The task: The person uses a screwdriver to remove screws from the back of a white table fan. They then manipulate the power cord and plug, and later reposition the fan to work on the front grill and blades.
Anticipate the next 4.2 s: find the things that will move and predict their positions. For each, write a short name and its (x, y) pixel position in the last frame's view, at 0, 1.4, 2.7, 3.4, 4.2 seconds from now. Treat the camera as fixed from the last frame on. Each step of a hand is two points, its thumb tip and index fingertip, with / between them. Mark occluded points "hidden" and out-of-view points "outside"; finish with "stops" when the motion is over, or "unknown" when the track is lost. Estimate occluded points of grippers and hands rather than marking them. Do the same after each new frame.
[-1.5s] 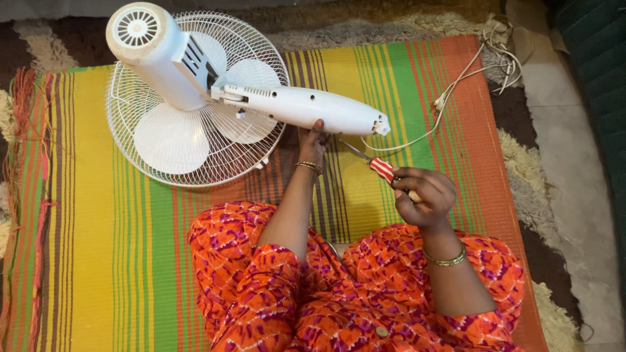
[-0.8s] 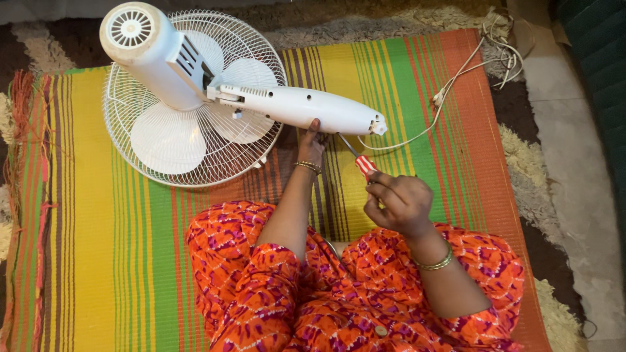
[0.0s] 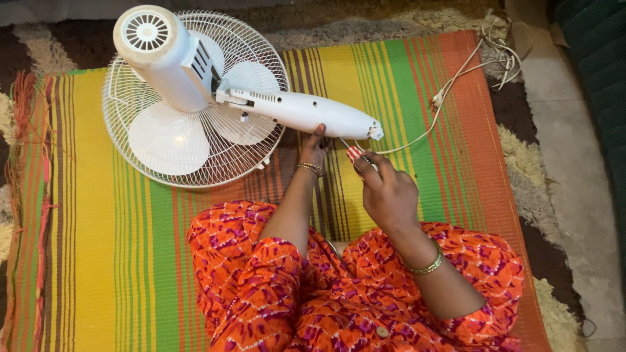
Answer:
white table fan: (222, 97) (210, 96) stops
screwdriver with stars-and-stripes handle: (355, 154) (428, 151) (403, 137) (415, 175) (404, 165)
right hand: (368, 174)/(361, 161) (444, 157)/(457, 156) (410, 152)/(425, 132) (422, 188)/(444, 182) (407, 178)/(425, 172)

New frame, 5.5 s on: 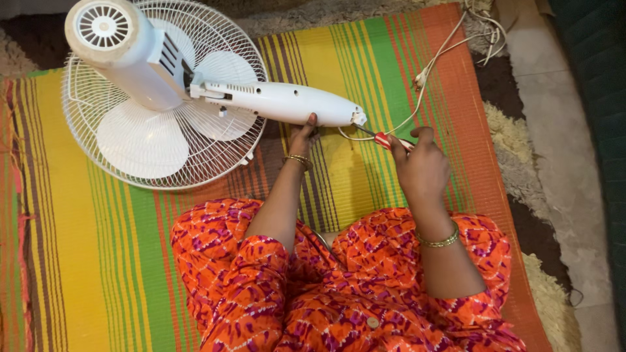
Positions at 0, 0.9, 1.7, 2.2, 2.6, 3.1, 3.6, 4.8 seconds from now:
white table fan: (197, 91) (190, 92) (186, 94) (188, 92) (185, 84) (189, 85) (198, 78) (206, 84)
screwdriver with stars-and-stripes handle: (384, 141) (378, 141) (377, 143) (377, 147) (398, 134) (377, 111) (350, 133) (364, 120)
left hand: (314, 117)/(307, 117) (308, 116)/(307, 115) (306, 117)/(303, 116) (306, 116)/(304, 115) (300, 118)/(296, 115) (277, 120)/(269, 110) (231, 115)/(230, 111) (226, 102)/(227, 99)
right hand: (391, 141)/(418, 135) (385, 148)/(408, 147) (390, 143)/(412, 137) (384, 152)/(403, 136) (435, 135)/(437, 138) (420, 113)/(414, 117) (379, 139)/(382, 133) (404, 125)/(401, 126)

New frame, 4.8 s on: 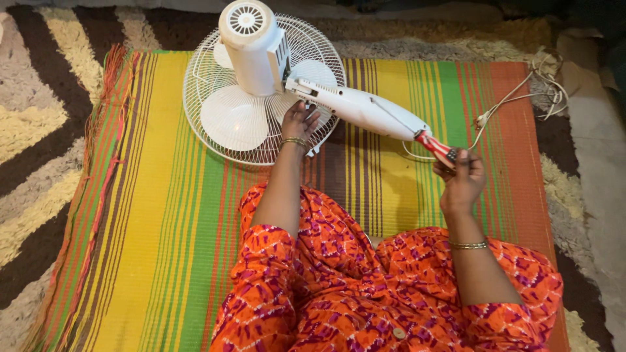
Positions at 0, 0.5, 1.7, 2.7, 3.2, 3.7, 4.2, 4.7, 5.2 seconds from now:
white table fan: (291, 85) (291, 83) (293, 97) (290, 95) (295, 95) (295, 95) (295, 95) (297, 101) (304, 88)
screwdriver with stars-and-stripes handle: (426, 141) (418, 147) (427, 127) (389, 150) (388, 140) (387, 131) (387, 124) (401, 135) (409, 124)
left hand: (303, 103)/(303, 102) (305, 101)/(307, 100) (319, 116)/(303, 118) (320, 137)/(301, 118) outside outside outside (359, 131)/(344, 98) (352, 153)/(348, 133)
right hand: (465, 151)/(461, 152) (454, 150)/(446, 147) (465, 139)/(467, 138) (388, 155)/(395, 153) (382, 148)/(372, 133) (385, 125)/(390, 117) (384, 125)/(408, 104) (409, 116)/(420, 151) (418, 111)/(443, 127)

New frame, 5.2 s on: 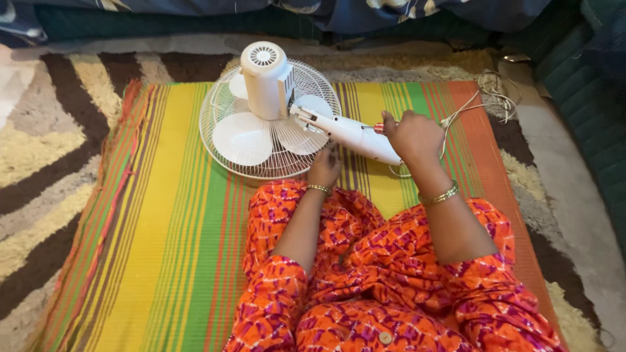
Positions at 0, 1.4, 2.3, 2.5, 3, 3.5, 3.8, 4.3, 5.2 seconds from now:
white table fan: (294, 110) (301, 94) (301, 94) (299, 102) (296, 107) (296, 110) (293, 113) (291, 115) (293, 120)
screwdriver with stars-and-stripes handle: (379, 128) (372, 134) (373, 130) (380, 130) (462, 133) (456, 130) (468, 126) (449, 113) (432, 137)
left hand: (337, 162)/(333, 146) (366, 138)/(373, 129) (366, 146)/(368, 128) (373, 160)/(363, 125) (372, 162)/(362, 127) (373, 162)/(363, 127) (371, 165)/(360, 128) (362, 160)/(331, 154) (368, 154)/(357, 155)
right hand: (385, 117)/(406, 130) (359, 152)/(370, 133) (376, 156)/(374, 136) (371, 152)/(386, 131) (482, 111)/(504, 108) (469, 112)/(487, 107) (489, 108)/(507, 104) (462, 104)/(484, 100) (444, 128)/(463, 122)

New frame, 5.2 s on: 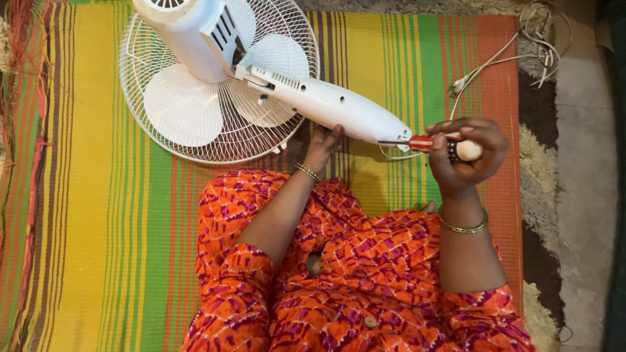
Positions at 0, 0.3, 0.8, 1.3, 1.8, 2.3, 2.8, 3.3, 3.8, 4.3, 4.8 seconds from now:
screwdriver with stars-and-stripes handle: (421, 144) (430, 145) (459, 158) (432, 151) (432, 136) (481, 71) (469, 61) (426, 80) (465, 59) (456, 57) (456, 57)
left hand: (340, 128)/(329, 117) (341, 128)/(324, 117) (340, 118)/(316, 99) (339, 115)/(316, 99) (340, 117)/(312, 99) (331, 111)/(318, 99) (331, 111)/(312, 100) (331, 112)/(314, 99) (332, 112)/(314, 100) (331, 108)/(325, 105) (324, 108)/(323, 103)
right hand: (440, 132)/(468, 130) (445, 132)/(474, 131) (439, 143)/(469, 140) (424, 163)/(456, 160) (439, 150)/(464, 149) (520, 98)/(500, 94) (473, 86)/(471, 87) (431, 100)/(422, 97) (423, 89)/(432, 82) (397, 153)/(399, 146) (405, 113)/(407, 111)

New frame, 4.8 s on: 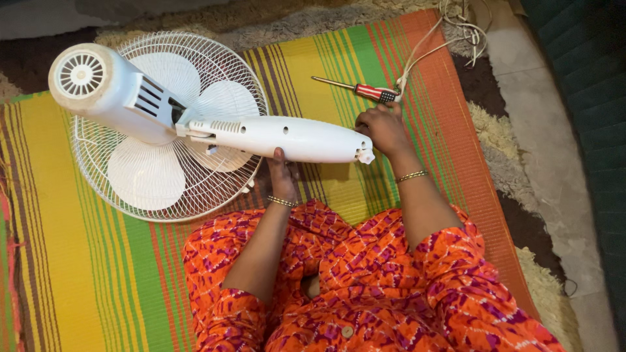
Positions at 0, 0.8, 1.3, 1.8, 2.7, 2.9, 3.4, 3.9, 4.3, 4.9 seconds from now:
white power cord with plug: (415, 63) (425, 76) (418, 93) (411, 89) (356, 133) (304, 151) (311, 166) (300, 164) (298, 162) (358, 141)
left hand: (276, 150)/(278, 140) (282, 150)/(289, 144) (309, 155)/(327, 163) (328, 166)/(335, 173) (303, 176)/(303, 142) (302, 172)/(316, 153) (303, 175)/(308, 160) (282, 168)/(278, 162) (283, 165)/(276, 161) (224, 153)/(202, 133)
right hand: (359, 130)/(361, 128) (363, 144)/(371, 145) (330, 200)/(330, 192) (387, 110)/(404, 96) (311, 205)/(300, 204) (305, 212)/(287, 205) (343, 149)/(337, 140) (309, 184)/(303, 144) (313, 171)/(310, 156) (386, 110)/(371, 121)

